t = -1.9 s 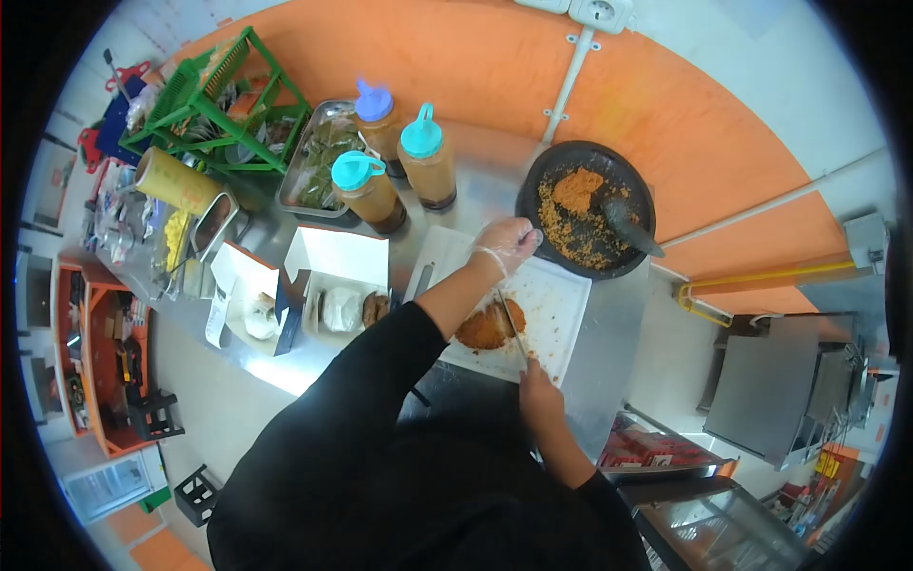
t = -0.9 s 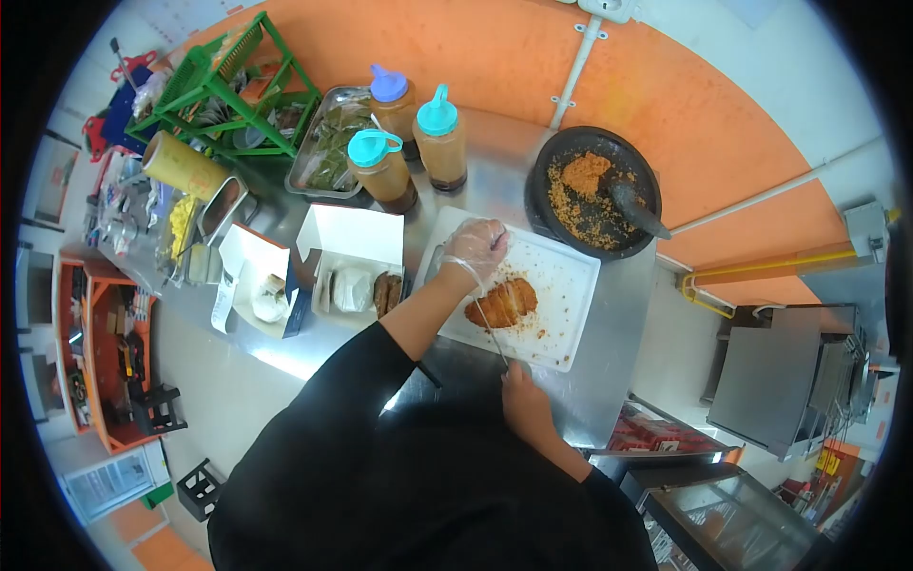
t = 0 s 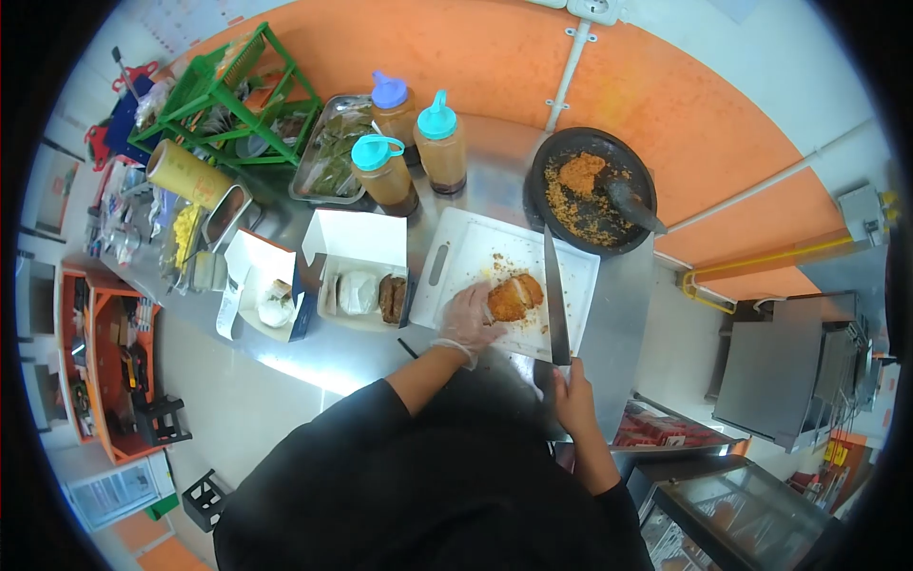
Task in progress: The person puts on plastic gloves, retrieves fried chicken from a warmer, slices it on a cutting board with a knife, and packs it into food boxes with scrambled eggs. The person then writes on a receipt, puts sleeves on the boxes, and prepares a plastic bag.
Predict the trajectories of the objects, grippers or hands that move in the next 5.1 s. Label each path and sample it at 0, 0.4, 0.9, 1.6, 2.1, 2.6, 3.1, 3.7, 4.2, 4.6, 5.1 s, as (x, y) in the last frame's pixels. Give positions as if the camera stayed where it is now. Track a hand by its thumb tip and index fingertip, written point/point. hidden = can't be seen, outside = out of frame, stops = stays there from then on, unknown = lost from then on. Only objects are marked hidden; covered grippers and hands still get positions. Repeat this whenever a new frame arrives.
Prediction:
long knife with white handle: (556, 310) (557, 320) (557, 321) (565, 328) (561, 293) (563, 304) (564, 306) (557, 304) (552, 301) (560, 296) (550, 301)
sliced fried chicken portion: (502, 303) (495, 306) (503, 305) (485, 336) (328, 349) (286, 311) stops
sliced fried chicken portion: (526, 291) (526, 291) (526, 291) (526, 291) (526, 291) (526, 291) (526, 291) (530, 295) (505, 271) (332, 342) (290, 316)
left hand: (502, 323)/(485, 278) (487, 337)/(468, 276) (517, 321)/(495, 274) (503, 374)/(484, 290) (336, 355)/(340, 333) (283, 328)/(293, 291) (272, 320)/(273, 297) (525, 316)/(538, 283) (488, 235)/(521, 243) (291, 316)/(339, 306) (275, 304)/(285, 305)
right hand: (557, 367)/(568, 357) (560, 379)/(569, 369) (561, 377)/(571, 367) (570, 381)/(578, 371) (565, 368)/(566, 337) (565, 369)/(574, 343) (573, 380)/(583, 361) (565, 375)/(584, 350) (578, 368)/(595, 344) (581, 346)/(593, 321) (516, 388)/(534, 368)

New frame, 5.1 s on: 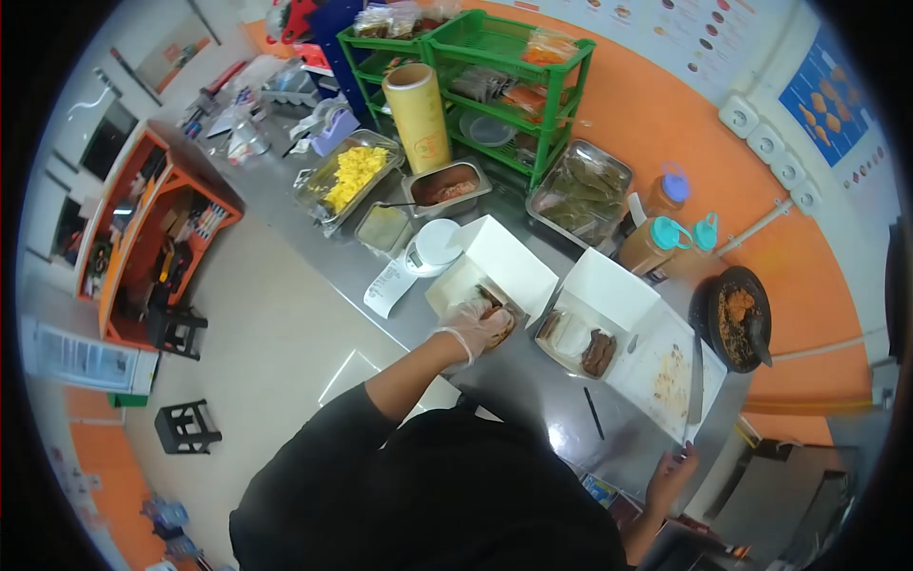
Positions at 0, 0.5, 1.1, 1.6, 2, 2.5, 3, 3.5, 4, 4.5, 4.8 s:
metal serving spoon: hidden hidden hidden hidden hidden hidden (317, 206) (317, 206) (317, 206) (324, 211) (336, 187)
clear cling film sheet: hidden hidden hidden hidden hidden hidden (316, 181) (330, 182) (337, 176) (353, 178) (353, 178)
left hand: (503, 312)/(498, 315) (487, 337)/(482, 312) (501, 331)/(502, 312) (487, 334)/(496, 315) (487, 295)/(497, 268) (485, 344)/(482, 299) (280, 250)/(277, 237) (304, 212)/(306, 199) (307, 203)/(306, 193) (309, 190)/(306, 185) (305, 201)/(299, 181)
right hand: (669, 452)/(689, 439) (635, 471)/(657, 459) (615, 479)/(633, 467) (605, 462)/(618, 451) (491, 411)/(521, 389) (519, 277)/(514, 273) (374, 177)/(381, 167) (326, 229)/(335, 227) (336, 167)/(338, 163) (320, 225)/(328, 220) (333, 208)/(335, 198)

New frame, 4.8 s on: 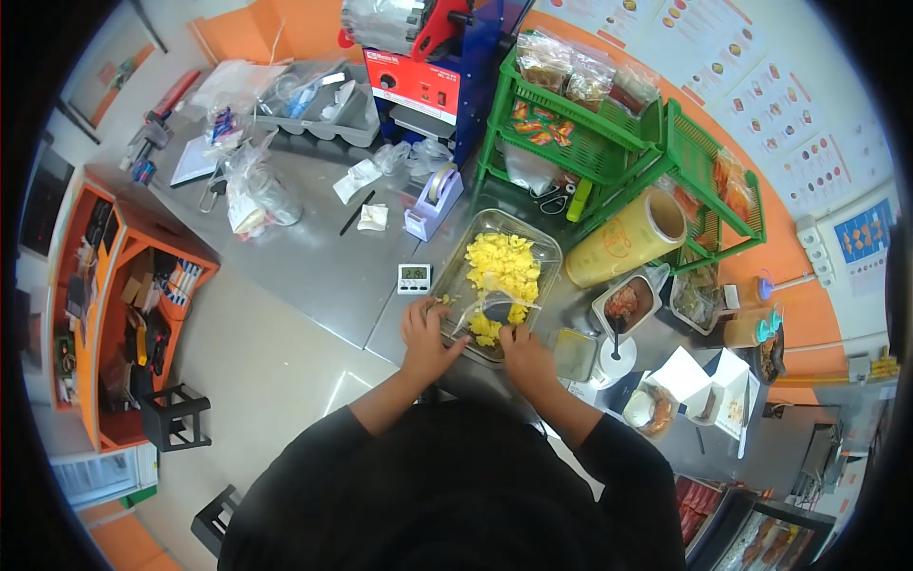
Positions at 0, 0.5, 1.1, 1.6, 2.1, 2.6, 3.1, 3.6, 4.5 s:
metal serving spoon: (496, 307) (493, 314) (482, 333) (495, 331) (593, 377) (648, 404) (645, 405) (523, 336) (504, 334)
left hand: (462, 333)/(446, 306) (473, 352)/(436, 298) (474, 352)/(431, 293) (474, 362)/(436, 296) (437, 305)/(414, 272) (442, 297)/(423, 262) (437, 309)/(419, 272) (472, 350)/(446, 300) (475, 352)/(443, 297)
right hand: (512, 342)/(510, 328) (515, 326)/(506, 316) (502, 331)/(497, 326) (528, 327)/(521, 328) (623, 390)/(614, 389) (637, 435)/(644, 423) (637, 437)/(640, 425) (549, 372)/(545, 358) (531, 333)/(525, 331)

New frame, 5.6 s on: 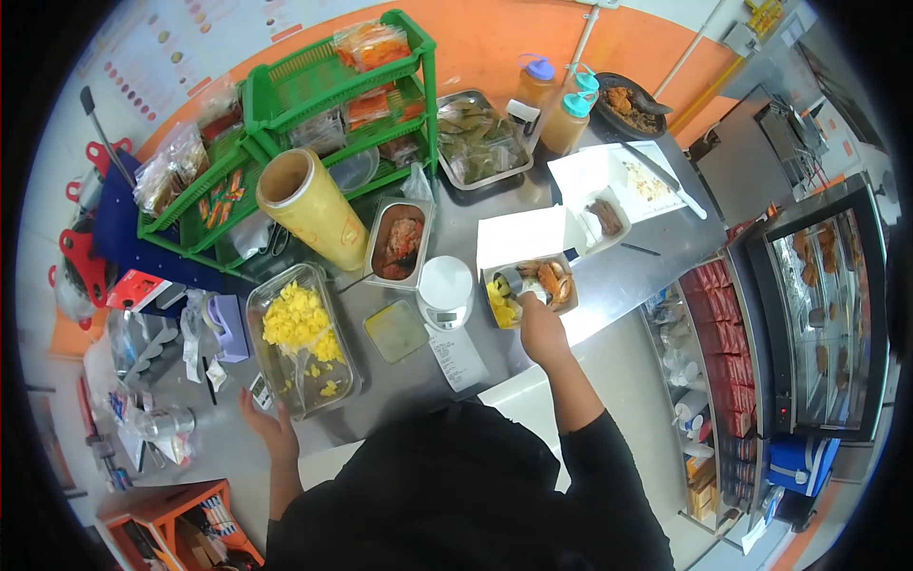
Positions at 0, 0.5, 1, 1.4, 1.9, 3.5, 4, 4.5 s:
metal serving spoon: (506, 288) (507, 286) (321, 380) (322, 379) (322, 379) hidden hidden hidden
left hand: (278, 400)/(246, 387) (277, 419)/(245, 408) (282, 418)/(254, 406) (307, 395)/(278, 380) (442, 374)/(431, 358) unknown
right hand: (527, 310)/(527, 300) (542, 306)/(535, 303) (352, 397)/(344, 377) (482, 352)/(495, 349) (646, 255)/(645, 243) unknown

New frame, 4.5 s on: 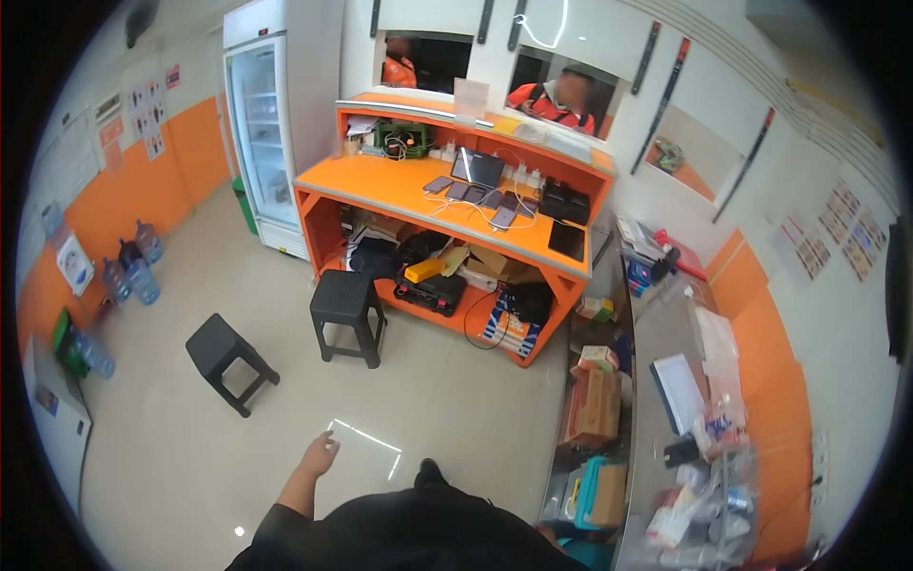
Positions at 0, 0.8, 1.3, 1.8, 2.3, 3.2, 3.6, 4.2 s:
black pen: hidden (511, 308) (545, 249) (533, 229) stops
left hand: (340, 441)/(330, 430) (385, 297)/(376, 289) (434, 197)/(428, 188) (441, 169)/(435, 163) (457, 175)/(452, 174) (456, 174)/(453, 173) (455, 177)/(452, 175) (437, 172)/(433, 174)
right hand: (528, 524)/(530, 530) (501, 302)/(500, 305) (538, 247)/(543, 258) (537, 237)/(541, 244) (537, 246)/(539, 250) (536, 243)/(539, 247) (537, 244)/(538, 247) (542, 249)/(540, 253)

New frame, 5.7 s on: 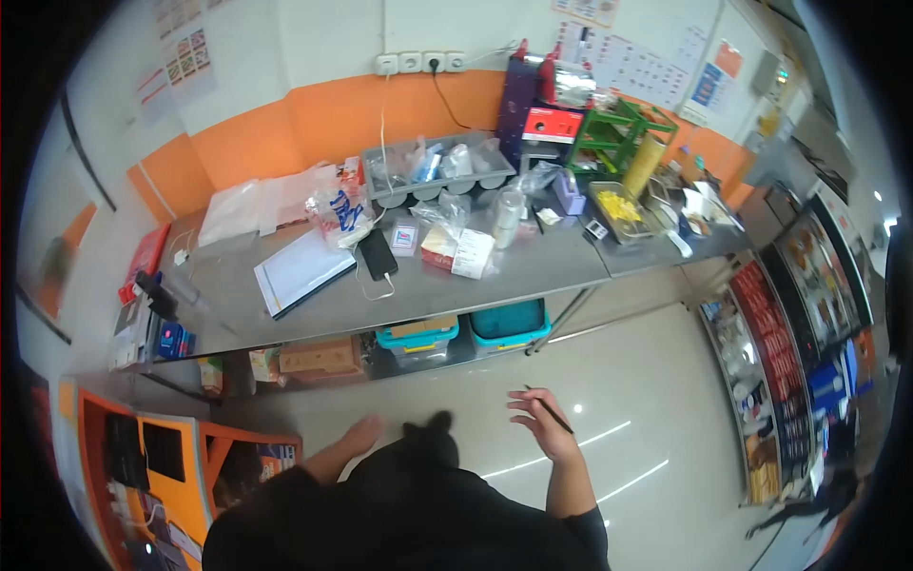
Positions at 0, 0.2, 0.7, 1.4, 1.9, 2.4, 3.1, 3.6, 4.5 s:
black pen: (551, 411) (603, 379) (657, 332) hidden hidden hidden (162, 360) hidden hidden
plastic bag with boxed order and receipt: (458, 250) (458, 250) (458, 250) (458, 250) (458, 250) (388, 253) (174, 397) (56, 417) hidden
left hand: (381, 423)/(378, 416) (450, 294)/(447, 279) (528, 278)/(528, 266) (480, 491)/(467, 501) (410, 523)/(395, 531) (388, 485)/(371, 491) outside outside outside
right hand: (535, 399)/(524, 394) (592, 365)/(586, 362) (647, 315)/(635, 325) (468, 249)/(462, 227) (445, 238)/(448, 226) (404, 237)/(407, 232) (158, 372)/(169, 363) unknown

